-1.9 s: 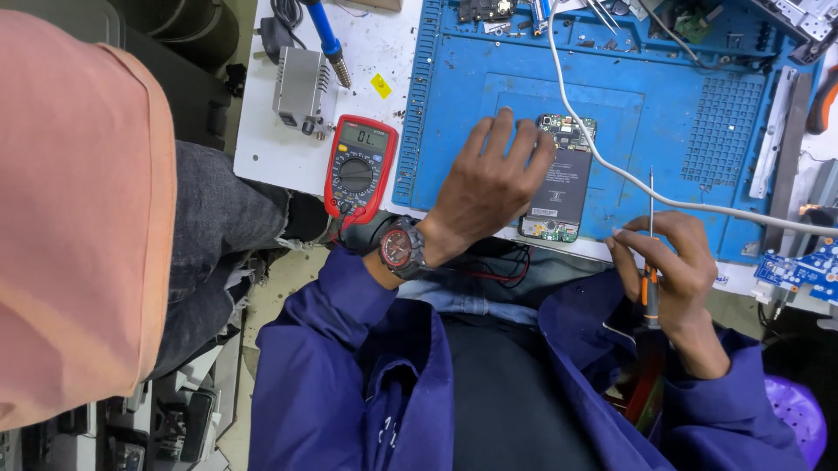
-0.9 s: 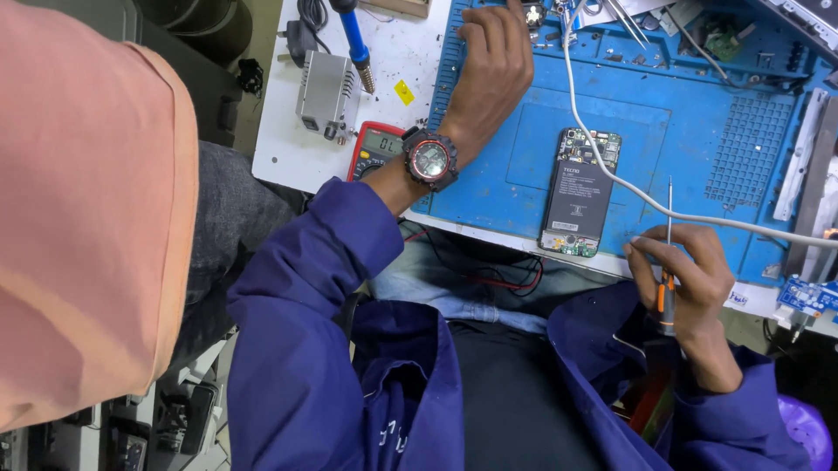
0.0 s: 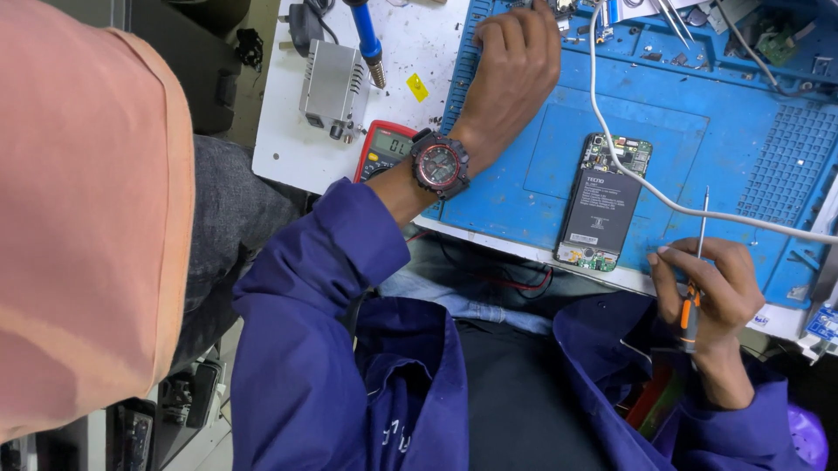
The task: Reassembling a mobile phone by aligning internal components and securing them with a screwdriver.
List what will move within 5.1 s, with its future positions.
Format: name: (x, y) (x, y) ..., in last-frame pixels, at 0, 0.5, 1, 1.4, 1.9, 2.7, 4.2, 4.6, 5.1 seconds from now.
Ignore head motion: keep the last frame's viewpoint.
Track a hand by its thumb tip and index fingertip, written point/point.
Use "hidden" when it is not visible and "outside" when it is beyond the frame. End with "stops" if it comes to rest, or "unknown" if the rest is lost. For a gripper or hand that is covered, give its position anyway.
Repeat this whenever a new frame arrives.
orange and grey precision screwdriver: (695, 285) (698, 284) (699, 284) (694, 289) (695, 287) (700, 342) (586, 269) (577, 259) (572, 250)
black plastic phone speaker cover: hidden hidden hidden hidden (543, 26) (549, 149) (532, 227) (527, 222) (505, 211)
left hand: (538, 33)/outside (497, 21)/outside (504, 22)/outside (521, 32)/outside (526, 26)/(532, 8) (518, 150)/(542, 121) (511, 235)/(520, 213) (508, 232)/(515, 208) (493, 220)/(497, 195)
right hand: (655, 250)/(664, 255) (658, 249)/(667, 254) (662, 249)/(667, 256) (658, 251)/(662, 259) (658, 250)/(662, 256) (670, 301)/(667, 297) (559, 239)/(553, 232) (552, 231)/(551, 227) (550, 222)/(550, 222)

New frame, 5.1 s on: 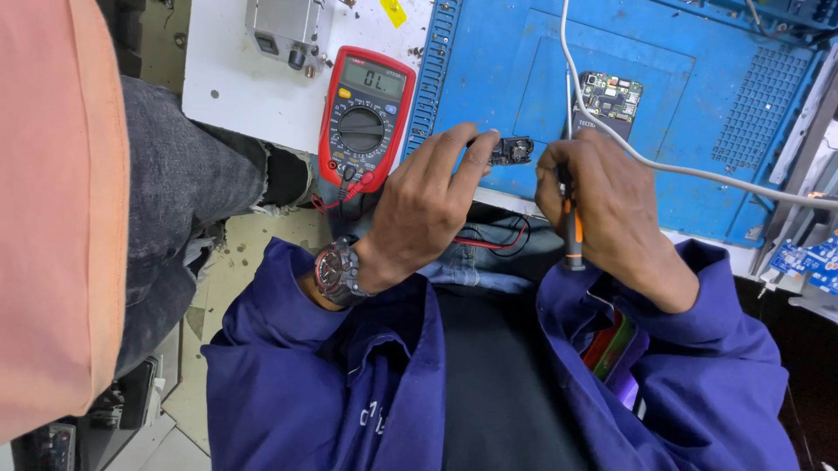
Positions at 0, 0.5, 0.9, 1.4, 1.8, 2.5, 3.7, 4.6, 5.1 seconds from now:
orange and grey precision screwdriver: (571, 194) (661, 249) (503, 181) (529, 209) (545, 251) (513, 230) (505, 237) (517, 238) (505, 239)
black plastic phone speaker cover: (503, 152) (502, 128) (464, 100) (467, 117) (482, 143) (485, 182) (480, 198) stops
left hand: (489, 164)/(495, 134) (486, 130)/(488, 112) (449, 110)/(450, 82) (454, 128)/(453, 96) (464, 156)/(469, 117) (504, 196)/(492, 171) (492, 174)/(479, 177) (484, 158)/(495, 154) (498, 172)/(499, 169)
right hand: (547, 164)/(548, 164) (633, 225)/(638, 229) (515, 156)/(506, 161) (513, 187)/(521, 195) (505, 222)/(478, 206) (483, 197)/(467, 225) (479, 207)/(470, 237) (485, 207)/(479, 233) (479, 207)/(475, 230)

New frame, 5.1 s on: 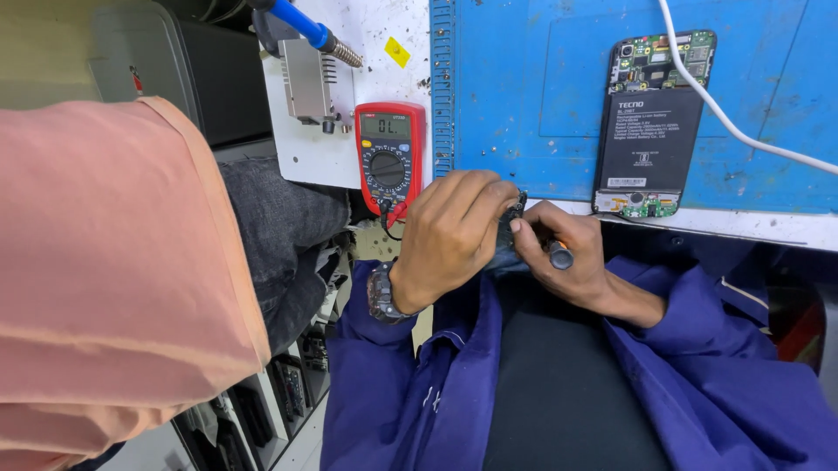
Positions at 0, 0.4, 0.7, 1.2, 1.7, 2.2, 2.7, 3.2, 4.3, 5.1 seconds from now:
orange and grey precision screwdriver: (553, 249) (560, 251) (558, 249) (555, 250) (555, 250) (559, 250) (561, 254) (600, 284) (828, 332) (743, 300)
black plastic phone speaker cover: (512, 220) (515, 215) (513, 213) (516, 208) (512, 217) (517, 217) (517, 219) (536, 252) (657, 246) (682, 229)
left hand: (509, 195)/(513, 189) (477, 159)/(481, 155) (481, 170)/(489, 158) (504, 207)/(516, 203) (478, 181)/(482, 173) (484, 181)/(504, 167) (510, 202)/(524, 170) (512, 259)/(522, 253) (626, 254)/(631, 257) (632, 241)/(607, 202)
right hand: (518, 220)/(521, 241) (521, 219)/(524, 243) (521, 218)/(523, 242) (522, 219)/(523, 241) (521, 220)/(525, 242) (525, 221)/(528, 245) (527, 220)/(526, 243) (545, 256)/(553, 288) (767, 276)/(743, 262) (697, 234)/(732, 210)

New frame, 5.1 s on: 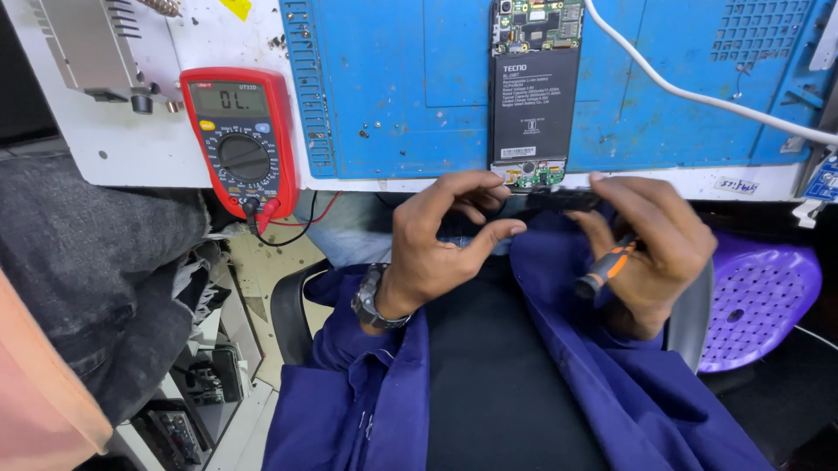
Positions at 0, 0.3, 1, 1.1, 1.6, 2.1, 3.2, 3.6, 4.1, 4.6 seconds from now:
orange and grey precision screwdriver: (615, 262) (654, 246) (647, 244) (647, 244) (660, 239) (633, 239) (638, 233) (629, 236) (648, 257) (576, 274)
black plastic phone speaker cover: (560, 201) (614, 179) (601, 178) (605, 175) (602, 174) (567, 200) (574, 192) (559, 202) (539, 214) (526, 217)
left hand: (520, 220)/(494, 182) (524, 187)/(508, 176) (521, 176)/(512, 172) (522, 174)/(511, 173) (526, 176)/(510, 178) (523, 184)/(499, 183) (523, 182)/(499, 173) (515, 180)/(511, 170) (529, 231)/(534, 194) (529, 231)/(500, 223)
right hand: (573, 205)/(599, 180) (613, 191)/(650, 161) (600, 191)/(634, 158) (599, 193)/(633, 158) (606, 188)/(592, 204) (593, 195)/(597, 184) (596, 191)/(615, 189) (590, 194)/(602, 196) (590, 219)/(610, 210) (540, 217)/(555, 215)

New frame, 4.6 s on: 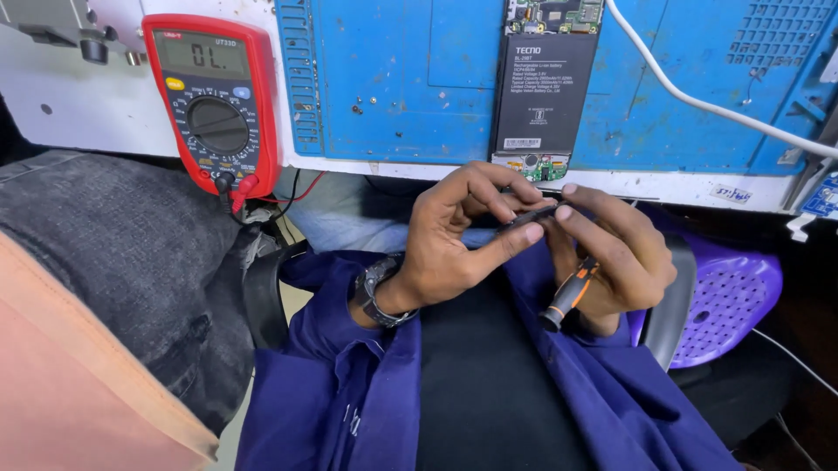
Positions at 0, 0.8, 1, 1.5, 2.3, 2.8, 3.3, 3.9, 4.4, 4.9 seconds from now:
orange and grey precision screwdriver: (580, 277) (588, 247) (583, 244) (575, 239) (571, 228) (564, 227) (572, 228) (635, 270) (672, 269) (633, 283)
black plastic phone speaker cover: (534, 215) (537, 171) (536, 169) (538, 160) (538, 162) (532, 165) (542, 168) (587, 181) (605, 176) (596, 185)
opened Tecno smartphone: (545, 82) (545, 82) (545, 82) (545, 82) (545, 82) (545, 82) (555, 85) (580, 101) (588, 116) (581, 115)
left hand: (537, 230)/(508, 219) (510, 177)/(510, 150) (510, 174)/(508, 152) (502, 165)/(513, 151) (515, 165)/(519, 156) (483, 174)/(505, 161) (504, 177)/(519, 171) (534, 196)/(547, 188) (578, 197)/(582, 183) (560, 195)/(585, 189)
right hand: (547, 215)/(563, 214) (569, 174)/(568, 176) (567, 174)/(564, 172) (568, 168)/(565, 167) (567, 162)/(565, 166) (556, 165)/(560, 169) (566, 169)/(567, 166) (636, 189)/(632, 185) (659, 186)/(656, 176) (619, 194)/(626, 193)

